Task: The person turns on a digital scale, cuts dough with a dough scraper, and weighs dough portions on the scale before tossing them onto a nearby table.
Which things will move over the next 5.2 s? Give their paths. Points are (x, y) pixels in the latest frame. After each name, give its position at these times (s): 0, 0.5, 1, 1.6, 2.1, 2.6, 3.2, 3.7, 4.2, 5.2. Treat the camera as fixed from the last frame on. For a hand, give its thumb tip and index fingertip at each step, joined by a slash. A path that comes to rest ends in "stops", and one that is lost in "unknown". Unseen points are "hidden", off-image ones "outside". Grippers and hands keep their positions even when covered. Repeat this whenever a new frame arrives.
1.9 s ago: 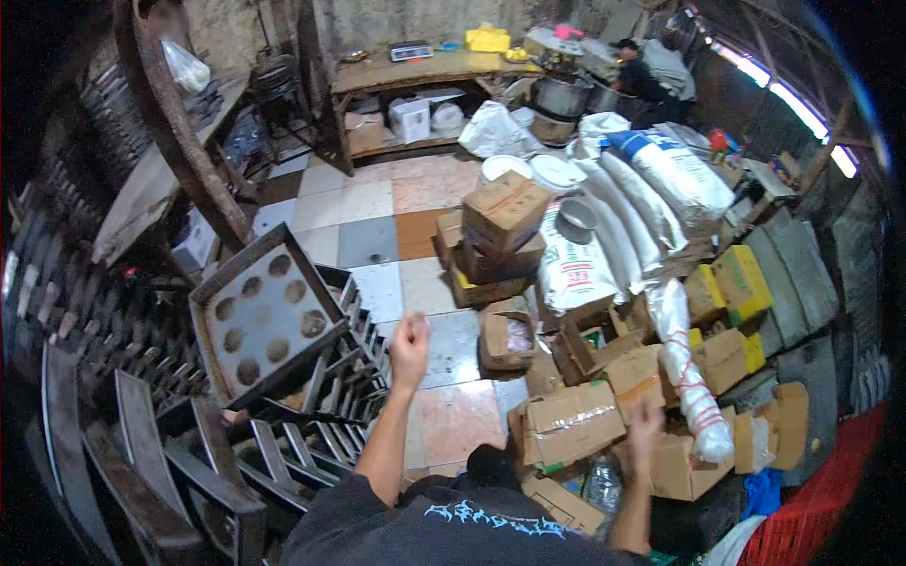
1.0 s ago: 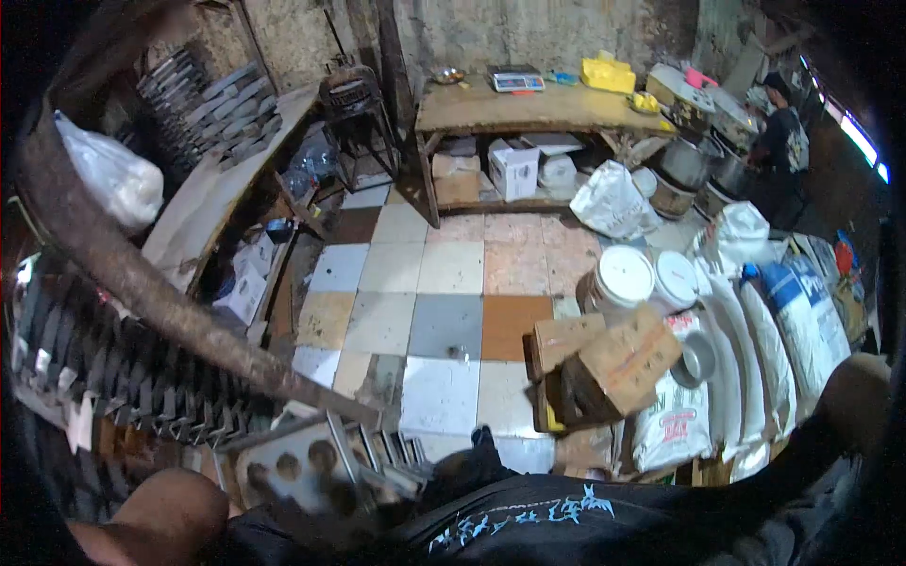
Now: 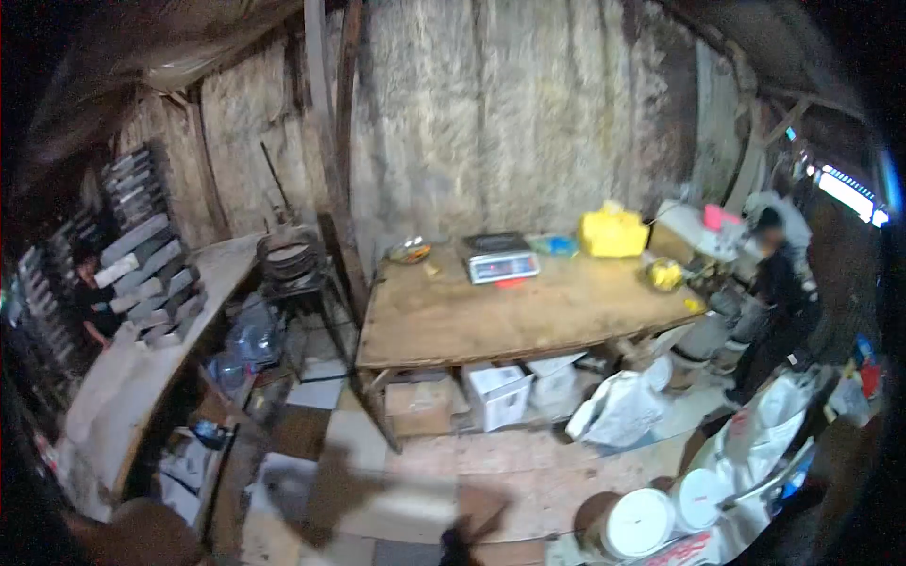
orange-handled pastry brush: hidden (414, 253) (414, 253) (414, 253) (407, 254) (456, 225) (465, 236) (472, 240) (534, 225) (424, 222)
right hand: (658, 477)/(665, 452) (513, 220)/(506, 199) (478, 271)/(477, 271) (425, 241)/(424, 240) (412, 253)/(411, 254) (460, 215)/(460, 220) (463, 232)/(466, 234) (472, 241)/(477, 241) (528, 221)/(533, 226) (426, 212)/(427, 215)

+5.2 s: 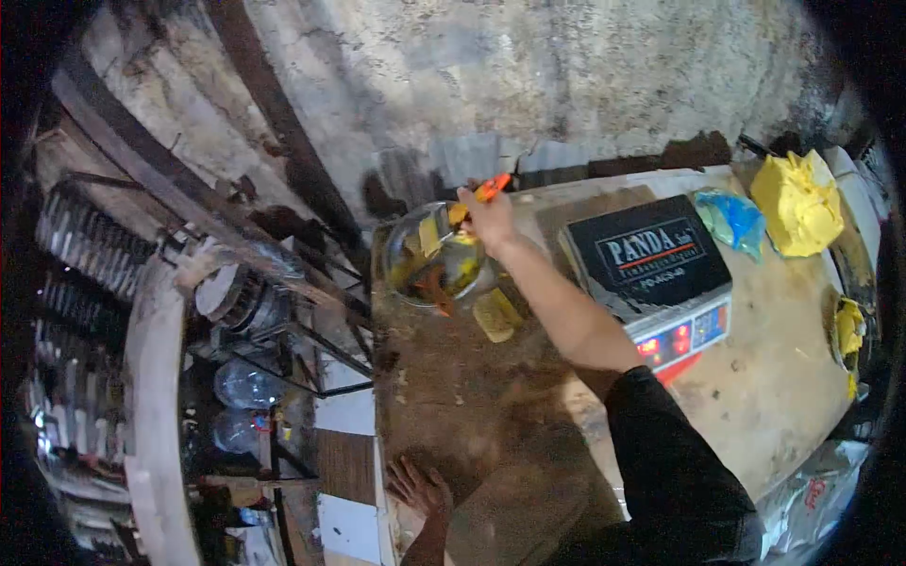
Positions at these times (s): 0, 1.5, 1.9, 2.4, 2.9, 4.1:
orange-handled pastry brush: (460, 212) (454, 269) (461, 271) stops
left hand: (430, 463)/(400, 454) (429, 466)/(399, 455) (429, 467)/(395, 456) (343, 510)/(398, 483) outside unknown
right hand: (461, 186)/(466, 188) (460, 292)/(457, 258) (520, 286)/(475, 280) outside/(419, 546) outside unknown

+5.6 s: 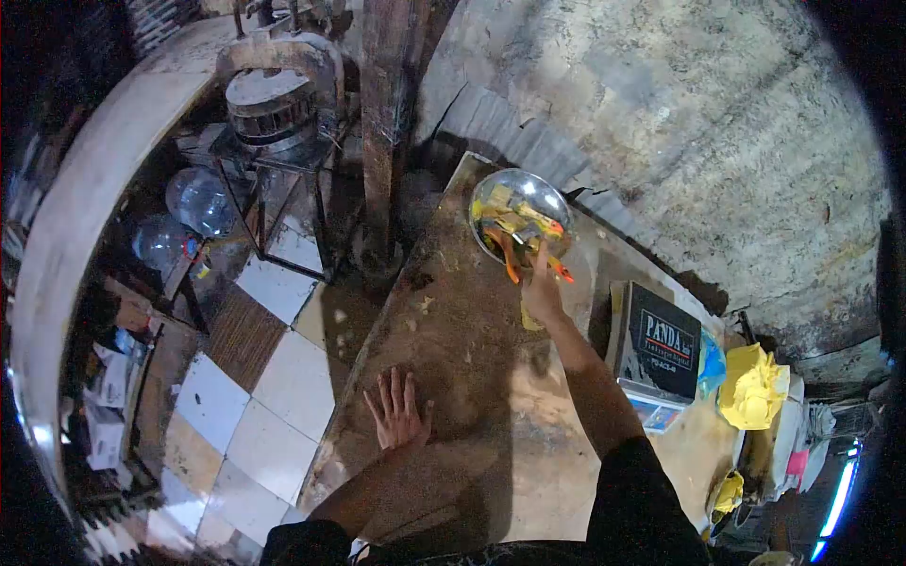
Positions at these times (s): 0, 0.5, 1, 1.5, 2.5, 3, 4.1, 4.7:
red-handled metal dough scraper: (622, 433) (622, 433) (622, 433) (622, 433) (593, 506) (577, 536) (640, 557) outside
left hand: (429, 398)/(407, 370) (457, 415)/(437, 392) (567, 556)/(577, 539) outside/(636, 560) (582, 535)/(584, 523) (626, 545)/(623, 535) (675, 487)/(656, 485) (647, 525)/(635, 523)
right hand: (529, 267)/(553, 232) (557, 432)/(557, 413) outside outside (596, 532)/(600, 515) (599, 564)/(609, 553) outside/(653, 565) outside

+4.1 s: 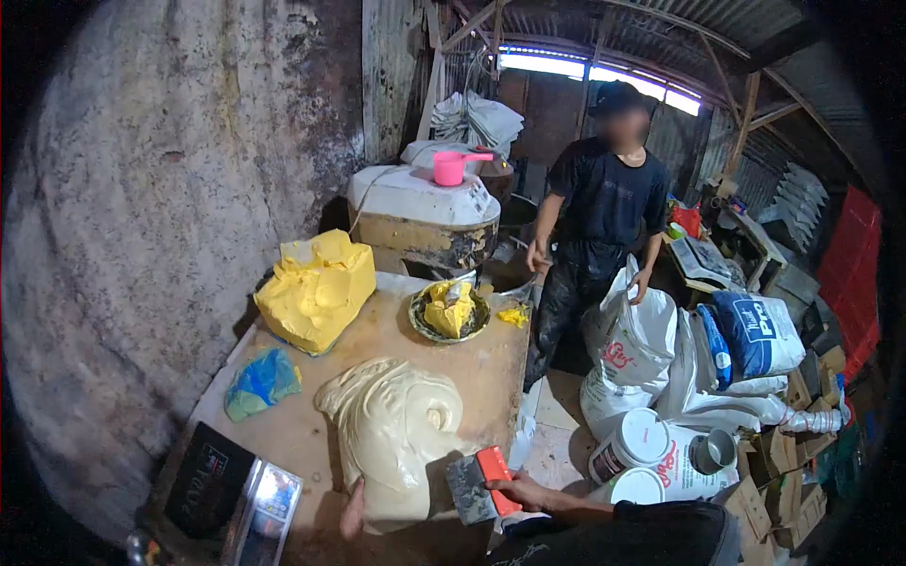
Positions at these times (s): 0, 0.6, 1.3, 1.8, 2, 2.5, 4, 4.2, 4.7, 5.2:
red-handled metal dough scraper: (481, 485) (516, 485) (358, 528) (380, 532) (369, 487) (416, 520) (468, 406) (485, 473) (571, 459) (510, 509)
large mass of pale dough: (392, 432) (412, 448) (399, 447) (374, 466) (372, 468) (399, 448) stops
smaller portion of pale dough: hidden hidden hidden hidden outside outside (154, 483) (209, 493) stops
left hand: (361, 476)/(369, 484) (409, 512)/(417, 511) (417, 556)/(417, 557) outside outside (459, 543)/(443, 551) (136, 504)/(127, 497) (192, 479)/(176, 475) (394, 541)/(358, 548) (458, 552)/(440, 549)
right hand: (489, 482)/(489, 481) (533, 470)/(526, 474) (344, 529)/(336, 522) (375, 537)/(359, 528) (361, 502)/(358, 493) (414, 527)/(400, 516) (485, 405)/(486, 382) (492, 453)/(507, 433) (575, 449)/(574, 439) (515, 522)/(510, 514)

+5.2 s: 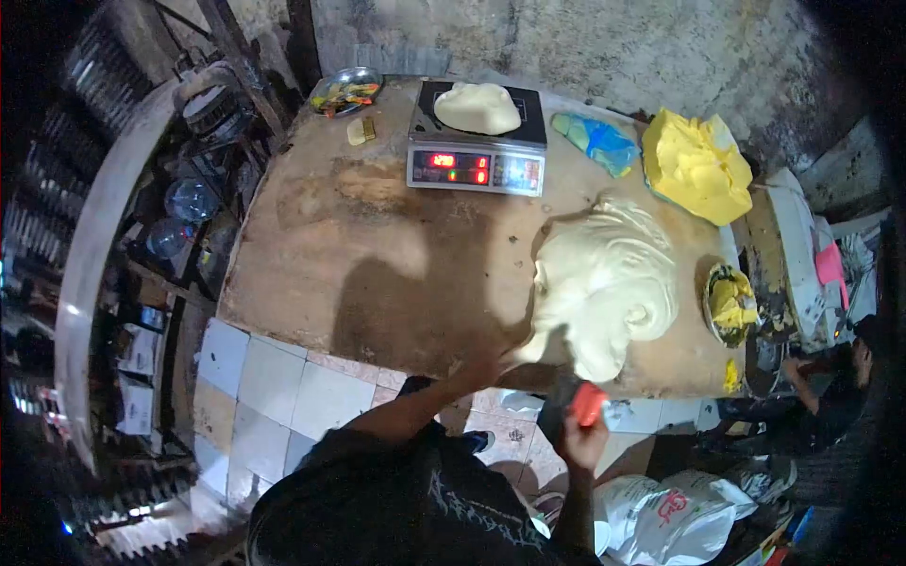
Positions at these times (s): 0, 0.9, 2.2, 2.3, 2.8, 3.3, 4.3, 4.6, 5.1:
red-handled metal dough scraper: (575, 405) (549, 313) (527, 211) (535, 234) (602, 391) (577, 406) (570, 308) (590, 402) (534, 337)
left hand: (509, 360)/(508, 342) (480, 99)/(475, 87) (428, 85)/(414, 77) (467, 76)/(454, 63) (493, 262)/(485, 257) (512, 359)/(514, 343) (456, 133)/(450, 122) (549, 302)/(532, 286) (489, 338)/(485, 331)
right hand: (573, 409)/(579, 402) (562, 309)/(571, 312) (520, 212)/(527, 214) (529, 237)/(536, 236) (611, 389)/(624, 384) (580, 401)/(589, 392) (574, 303)/(588, 299) (600, 394)/(609, 390) (530, 338)/(541, 330)

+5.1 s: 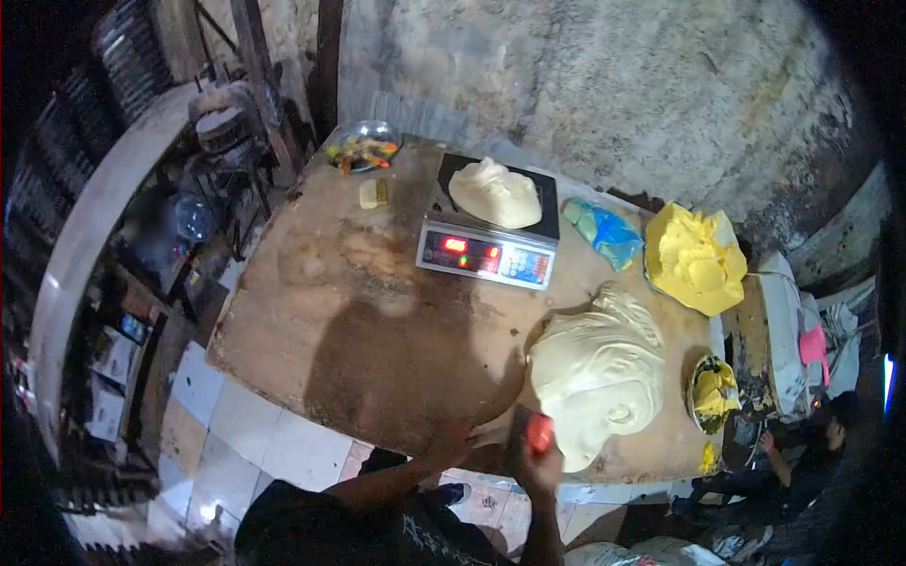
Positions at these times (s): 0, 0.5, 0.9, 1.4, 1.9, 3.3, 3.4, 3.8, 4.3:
red-handled metal dough scraper: (529, 436) (536, 370) (557, 429) (577, 507) (577, 456) (564, 371) (561, 408) (480, 380) (478, 180)
left hand: (485, 431)/(481, 422) (478, 163)/(475, 148) (486, 148)/(477, 128) (488, 425)/(480, 402) (522, 424)/(510, 407) (534, 423)/(533, 401) (502, 440)/(503, 420) (382, 377)/(384, 367) (452, 183)/(448, 175)
right hand: (527, 437)/(537, 430) (543, 365)/(554, 365) (568, 426)/(577, 424) (591, 499)/(593, 497) (585, 451)/(590, 450) (562, 368)/(579, 362) (561, 404)/(575, 394) (483, 362)/(487, 356) (474, 179)/(481, 172)

